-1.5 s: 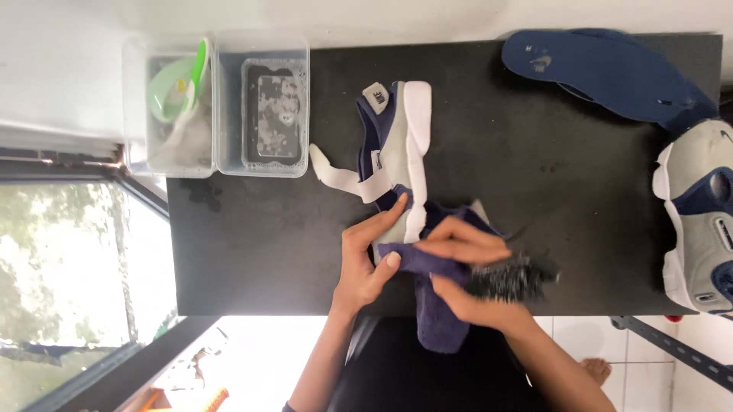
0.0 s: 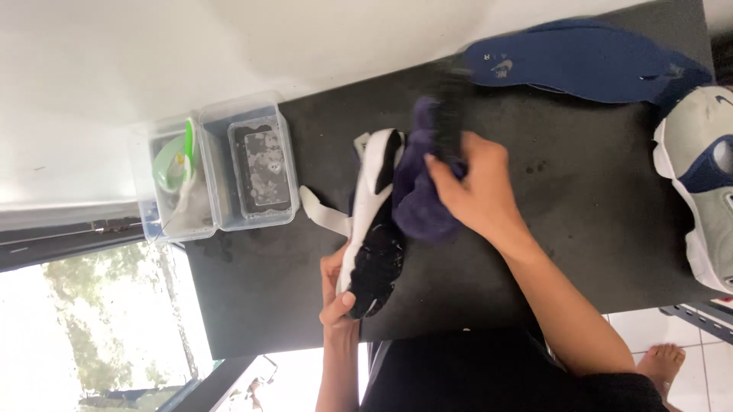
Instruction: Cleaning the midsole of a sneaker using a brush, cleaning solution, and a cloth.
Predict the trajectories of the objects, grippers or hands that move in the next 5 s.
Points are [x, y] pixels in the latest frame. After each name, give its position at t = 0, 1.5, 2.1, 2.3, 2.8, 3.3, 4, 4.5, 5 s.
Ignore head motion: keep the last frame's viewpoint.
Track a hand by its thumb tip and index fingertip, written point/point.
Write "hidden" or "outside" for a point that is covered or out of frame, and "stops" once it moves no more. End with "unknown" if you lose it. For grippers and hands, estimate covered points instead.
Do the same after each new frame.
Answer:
grey and navy sneaker with black and white sole: [372, 223] [379, 237] [418, 235] [417, 234] [413, 236] [416, 235] [418, 240] [419, 245] [424, 240]
purple cloth: [424, 189] [497, 243] stops
black long-handled brush: [449, 120] [529, 177] [505, 213] [491, 218] [485, 212] [489, 203] [501, 201] [492, 221] [504, 189]
left hand: [355, 297]/[356, 244] [340, 288]/[367, 237] [369, 302]/[382, 256] [379, 304]/[400, 274] [413, 180]/[404, 135] [437, 173]/[467, 160] [434, 175]/[451, 160] stops
right hand: [433, 172]/[439, 178] [503, 207]/[526, 178] [490, 217]/[512, 195] [475, 224]/[484, 203] [456, 226]/[470, 203] [458, 226]/[486, 202] [460, 226]/[509, 213] [465, 223]/[526, 221] [468, 223]/[524, 214]

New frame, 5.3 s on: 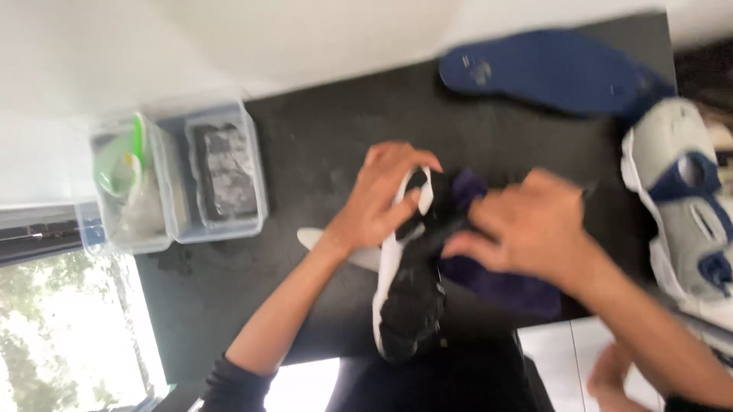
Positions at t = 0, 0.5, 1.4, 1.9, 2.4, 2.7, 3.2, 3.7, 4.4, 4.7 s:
grey and navy sneaker with black and white sole: [409, 263] [400, 251] [398, 244] [402, 242] [406, 234] [403, 241] [410, 241] [410, 248] [409, 251] [405, 259]
black long-handled brush: [467, 223] [454, 196] [433, 207] [462, 177] [459, 188] [438, 221] [465, 177] [445, 229] [540, 113] [550, 243]
left hand: [419, 183]/[436, 165] [416, 185]/[435, 166] [411, 180]/[431, 163] [412, 180]/[431, 162] [411, 176]/[432, 162] [411, 176]/[432, 162] [417, 180]/[436, 167] [416, 177]/[438, 162] [416, 182]/[438, 164] [400, 186]/[424, 161]
right hand: [445, 233]/[491, 212] [425, 241]/[480, 183] [407, 255]/[469, 202] [433, 233]/[488, 189] [433, 233]/[497, 188] [427, 253]/[480, 203] [436, 244]/[488, 200] [435, 243]/[488, 195] [498, 159]/[538, 148] [515, 275]/[541, 223]

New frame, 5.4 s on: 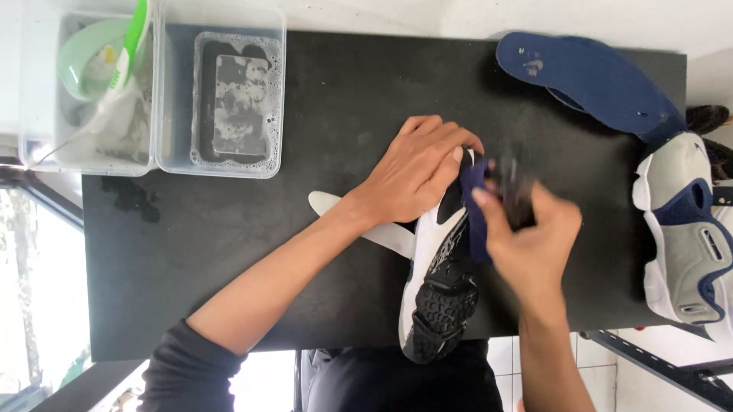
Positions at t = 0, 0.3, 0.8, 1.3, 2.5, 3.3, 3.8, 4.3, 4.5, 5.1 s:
grey and navy sneaker with black and white sole: [441, 257] [436, 258] [441, 263] [441, 259] [442, 259] [457, 201] [461, 197] [462, 214] [458, 229] [446, 264]
purple cloth: [476, 212] [504, 210] [517, 207] [489, 210] [530, 243] stops
black long-handled brush: [515, 192] [496, 288] [483, 257] [524, 212] hidden [127, 24] stops
green and white toothbrush: [124, 63] [124, 63] [124, 63] [124, 63] [124, 63] [110, 92] [70, 39] [194, 42] [283, 41] [292, 69]
left hand: [460, 145]/[476, 153] [460, 149]/[477, 159] [462, 151]/[479, 159] [461, 149]/[478, 161] [458, 142]/[472, 137] [448, 159]/[457, 164] [454, 156]/[474, 153] [455, 152]/[471, 134] [454, 159]/[461, 153] [457, 167]/[477, 143]
right hand: [476, 186]/[488, 182] [450, 258]/[451, 237] [487, 251]/[478, 224] [490, 212]/[500, 196] [605, 169]/[584, 169] [102, 57]/[133, 71] [66, 20]/[70, 51] [188, 42]/[196, 51] [300, 41]/[312, 59] [329, 63]/[286, 69]

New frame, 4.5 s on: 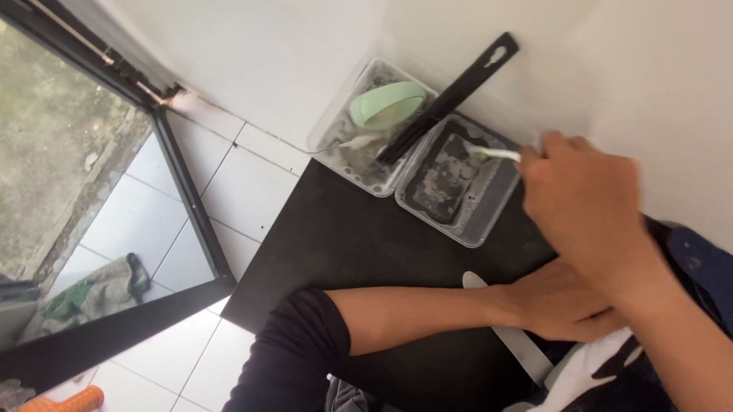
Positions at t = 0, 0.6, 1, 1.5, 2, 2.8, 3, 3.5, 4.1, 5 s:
grey and navy sneaker with black and white sole: [596, 375] [562, 399] [605, 406] outside [631, 383] [639, 384] [629, 385] [615, 396] [615, 396] [607, 399]
green and white toothbrush: [521, 157] [534, 185] [545, 191] [697, 346] [703, 353] [709, 348] [688, 355] [699, 346] [699, 355] [694, 361]
left hand: [626, 315]/[618, 308] [613, 319]/[631, 305] [664, 315]/[651, 315] outside/[686, 333] [628, 392]/[658, 324] [642, 391]/[660, 327] [642, 395]/[657, 330] [628, 392]/[647, 329] [620, 394]/[647, 333] [616, 396]/[640, 331]
right hand: [545, 167]/[550, 185] [582, 201]/[545, 189] [583, 214]/[565, 198] [677, 349]/[697, 353] [661, 352]/[700, 358] [649, 351]/[699, 367] [636, 350]/[702, 377] [637, 342]/[704, 365] [634, 355]/[691, 370] [637, 346]/[697, 378]

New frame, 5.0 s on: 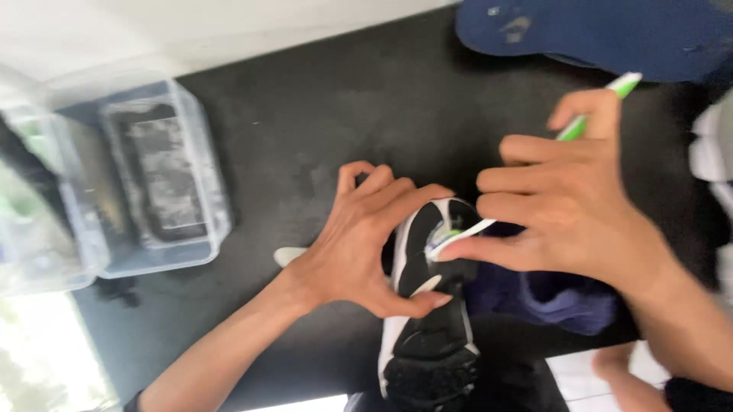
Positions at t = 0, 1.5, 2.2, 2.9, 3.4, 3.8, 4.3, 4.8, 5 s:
green and white toothbrush: [521, 189] [521, 198] [533, 188] [541, 193] [530, 204] [538, 202] [529, 194] [548, 186] [541, 185]
right hand: [435, 228]/[528, 211] [444, 232]/[535, 219] [453, 233]/[544, 217] [450, 238]/[534, 224] [447, 243]/[533, 230] [449, 244]/[528, 236] [450, 234]/[529, 226] [453, 231]/[532, 228] [458, 230]/[538, 226]

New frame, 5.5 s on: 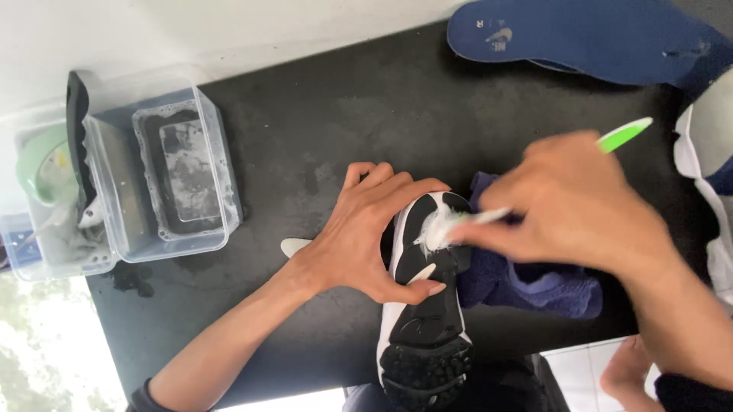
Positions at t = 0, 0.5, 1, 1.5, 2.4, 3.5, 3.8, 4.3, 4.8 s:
grey and navy sneaker with black and white sole: [426, 304] [425, 306] [428, 308] [426, 305] [429, 312] [417, 311] [413, 314] stops
purple cloth: [529, 280] [529, 280] [529, 280] [529, 280] [529, 280] [499, 236] [470, 212] [484, 228] [494, 219]
green and white toothbrush: [530, 197] [520, 198] [512, 195] [522, 190] [547, 202] [552, 234] [492, 274] [534, 305] [490, 287]
left hand: [438, 291]/[446, 197] [437, 292]/[447, 196] [437, 290]/[446, 195] [436, 291]/[444, 195] [436, 294]/[445, 198] [434, 296]/[443, 198] [431, 295]/[436, 199] [428, 296]/[436, 202] [428, 294]/[428, 198]
right hand: [442, 243]/[511, 233] [437, 234]/[524, 223] [437, 225]/[522, 217] [434, 238]/[505, 227] [464, 218]/[534, 223] [485, 243]/[510, 229] [431, 248]/[425, 238] [485, 272]/[459, 272] [451, 255]/[414, 236]

